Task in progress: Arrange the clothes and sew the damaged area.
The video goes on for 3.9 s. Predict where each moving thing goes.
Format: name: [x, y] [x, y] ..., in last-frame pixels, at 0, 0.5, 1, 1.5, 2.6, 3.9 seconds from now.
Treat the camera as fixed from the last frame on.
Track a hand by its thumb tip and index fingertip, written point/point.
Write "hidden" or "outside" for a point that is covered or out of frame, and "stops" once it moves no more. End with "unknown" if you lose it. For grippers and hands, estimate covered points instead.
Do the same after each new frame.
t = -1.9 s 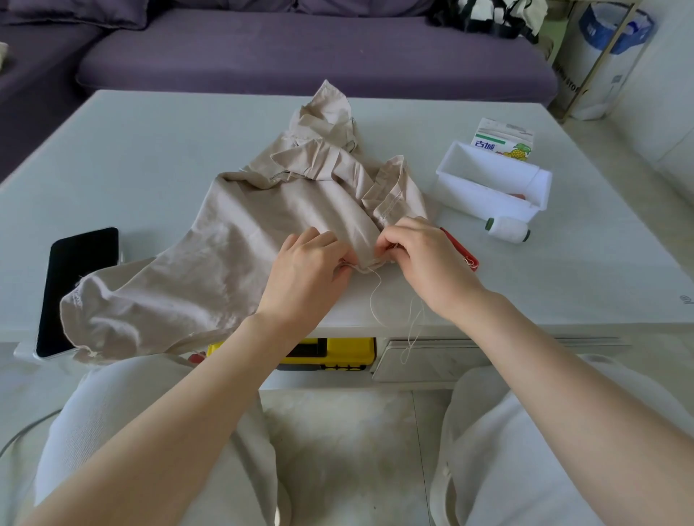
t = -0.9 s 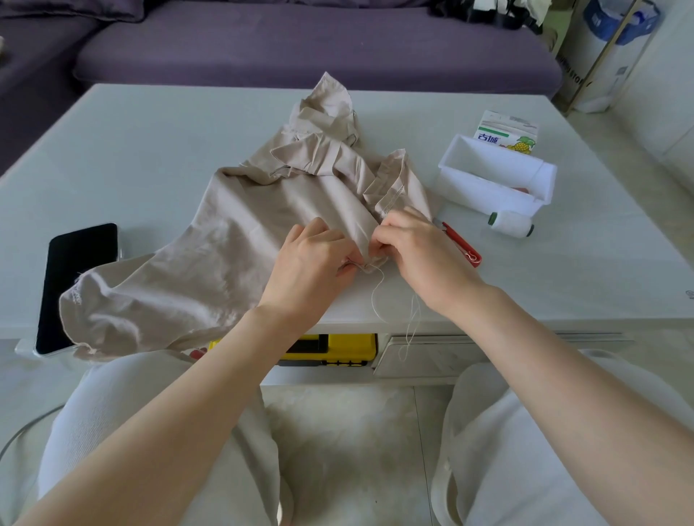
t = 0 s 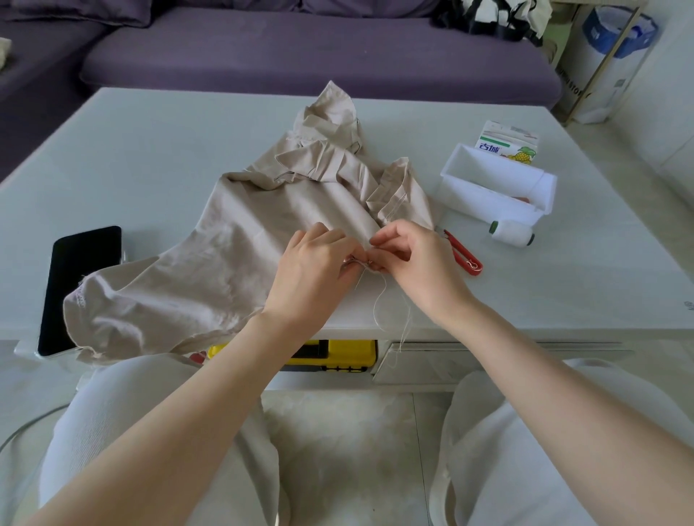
sewing needle with white thread: [369, 266] [362, 272] [367, 265] [365, 277] [351, 264] [382, 277]
left hand: [354, 265]/[357, 263] [354, 263]/[355, 261] [347, 259]/[351, 257] [350, 246]/[352, 252] [339, 236]/[340, 246] [372, 278]/[383, 277]
right hand: [368, 253]/[371, 243] [371, 251]/[370, 241] [371, 260]/[356, 247] [383, 265]/[360, 261] [344, 286]/[330, 298] [399, 231]/[382, 262]

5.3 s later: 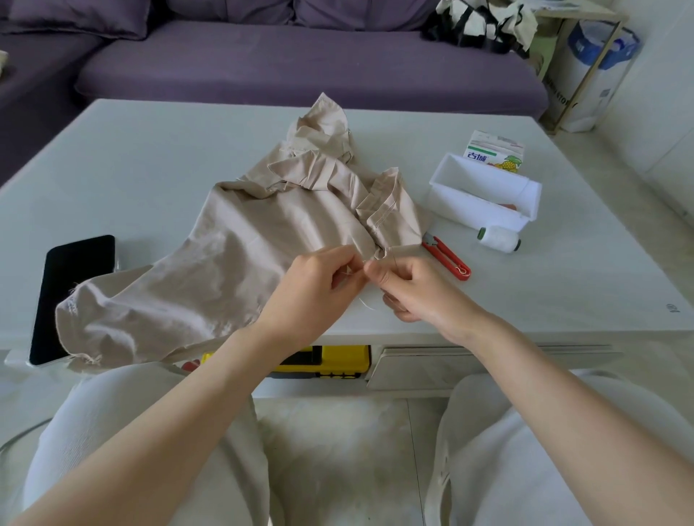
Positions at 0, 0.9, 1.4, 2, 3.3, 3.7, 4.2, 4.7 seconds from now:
sewing needle with white thread: [364, 275] [402, 262] [369, 279] [360, 275] [367, 285] [392, 273] [393, 262] [384, 291]
left hand: [367, 268]/[355, 283] [385, 294]/[378, 308] [363, 276]/[355, 285] [357, 276]/[355, 283] [360, 277]/[362, 291] [356, 261]/[357, 273] [377, 310]/[372, 317] [345, 275]/[351, 263]
right hand: [365, 266]/[352, 284] [410, 244]/[407, 266] [367, 258]/[371, 244] [359, 278]/[352, 277] [359, 281]/[358, 302] [400, 254]/[402, 278] [397, 248]/[399, 255] [373, 272]/[387, 246]

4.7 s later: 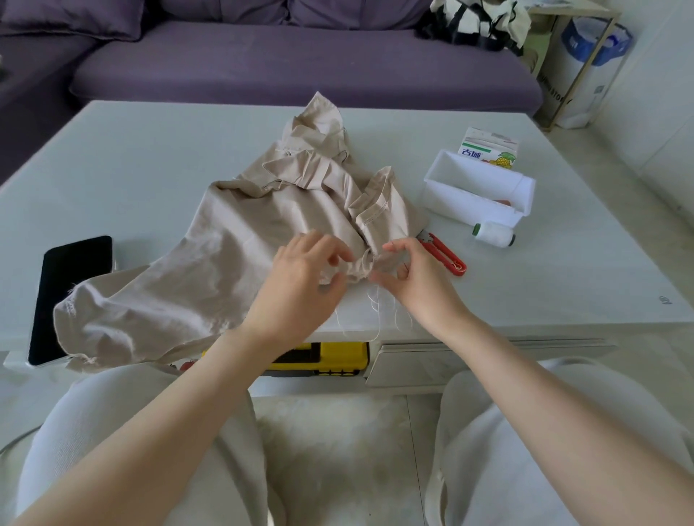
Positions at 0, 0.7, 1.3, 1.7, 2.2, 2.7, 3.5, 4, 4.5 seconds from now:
sewing needle with white thread: [380, 287] [408, 242] [345, 293] [355, 269] [352, 270] [347, 269] [348, 264] [345, 261] [343, 255]
left hand: [341, 271]/[346, 260] [316, 277]/[322, 269] [334, 257]/[327, 268] [331, 255]/[328, 261] [332, 254]/[323, 258] [336, 258]/[328, 262] [336, 258]/[332, 261] [340, 260]/[339, 261] [335, 251]/[336, 247]
right hand: [369, 269]/[382, 243] [397, 252]/[391, 251] [379, 252]/[361, 255] [362, 269]/[355, 274] [361, 271]/[352, 271] [356, 270]/[348, 269] [359, 259]/[347, 275] [363, 269]/[346, 273] [353, 265]/[343, 274]

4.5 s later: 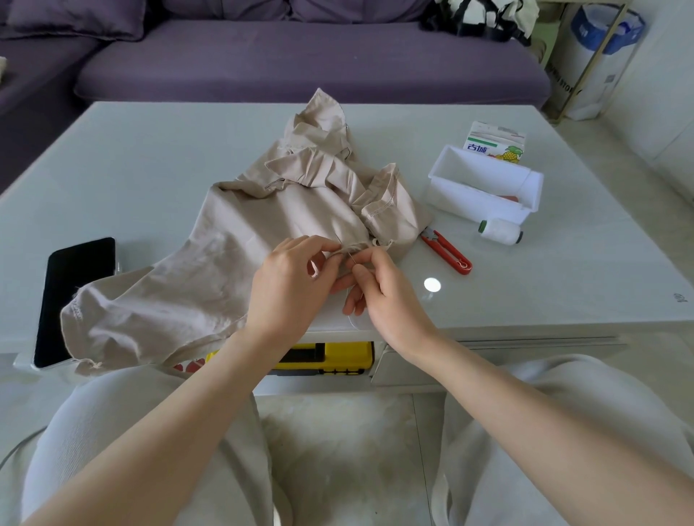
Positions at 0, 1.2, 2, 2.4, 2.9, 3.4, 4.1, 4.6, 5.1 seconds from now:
sewing needle with white thread: [346, 255] [339, 236] [331, 232] [349, 254] [353, 251] [385, 257] [389, 250] [369, 262] [391, 255]
left hand: [337, 251]/[338, 246] [339, 250]/[344, 267] [336, 247]/[334, 252] [343, 260]/[344, 259] [362, 278]/[359, 279] [393, 297]/[385, 305] [334, 235]/[335, 235] [363, 268]/[357, 260] [347, 259]/[356, 262]
right hand: [356, 265]/[346, 274] [349, 269]/[344, 280] [356, 259]/[357, 272] [353, 253]/[343, 238] [359, 242]/[350, 241] [394, 234]/[379, 246] [426, 231]/[410, 237] [384, 248]/[372, 261] [421, 224]/[411, 231]

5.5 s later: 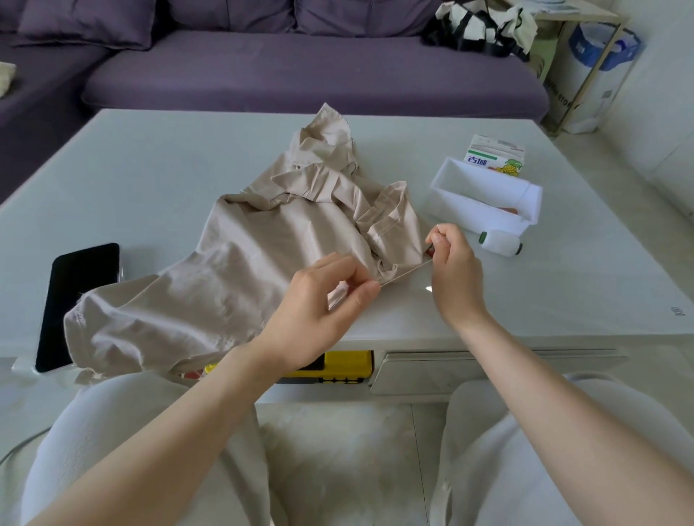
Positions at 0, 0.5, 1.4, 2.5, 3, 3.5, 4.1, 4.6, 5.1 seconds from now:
sewing needle with white thread: [412, 270] [403, 266] [414, 271] [381, 273] [409, 268] [408, 282] [380, 276] [393, 286] [363, 267]
left hand: [374, 282]/[367, 300] [363, 272]/[359, 285] [376, 275]/[365, 289] [364, 277]/[373, 268] [356, 277]/[361, 281] [380, 284]/[381, 290] [372, 280]/[371, 283] [379, 291]/[376, 295] [346, 317]/[328, 285]
right hand: [444, 237]/[427, 247] [431, 231]/[415, 242] [432, 242]/[415, 254] [395, 256]/[382, 271] [437, 244]/[421, 252] [435, 246]/[417, 255] [381, 261]/[369, 272] [407, 252]/[389, 265] [371, 276]/[373, 259]

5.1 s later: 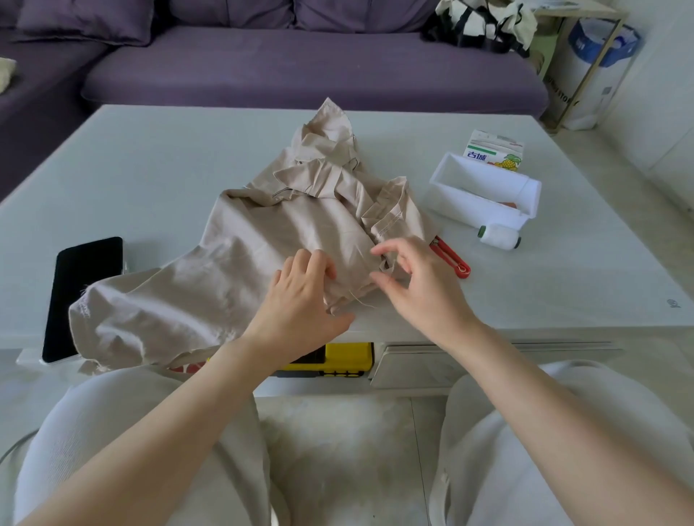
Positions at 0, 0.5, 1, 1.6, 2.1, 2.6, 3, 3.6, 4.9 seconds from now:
sewing needle with white thread: [364, 260] [380, 278] [378, 282] [365, 282] [359, 286] [359, 293] [354, 289] [357, 284] [339, 279]
left hand: [348, 310]/[330, 278] [312, 292]/[323, 280] [340, 287]/[337, 281] [335, 289]/[333, 287] [330, 287]/[334, 287] [340, 285]/[342, 291] [342, 278]/[341, 285] [344, 278]/[344, 279] [334, 265]/[336, 273]
right hand: [372, 269]/[374, 252] [388, 267]/[378, 263] [402, 250]/[384, 233] [372, 274]/[365, 274] [376, 279]/[361, 278] [380, 282]/[360, 285] [366, 281]/[353, 284] [360, 266]/[368, 263] [364, 279]/[349, 276]

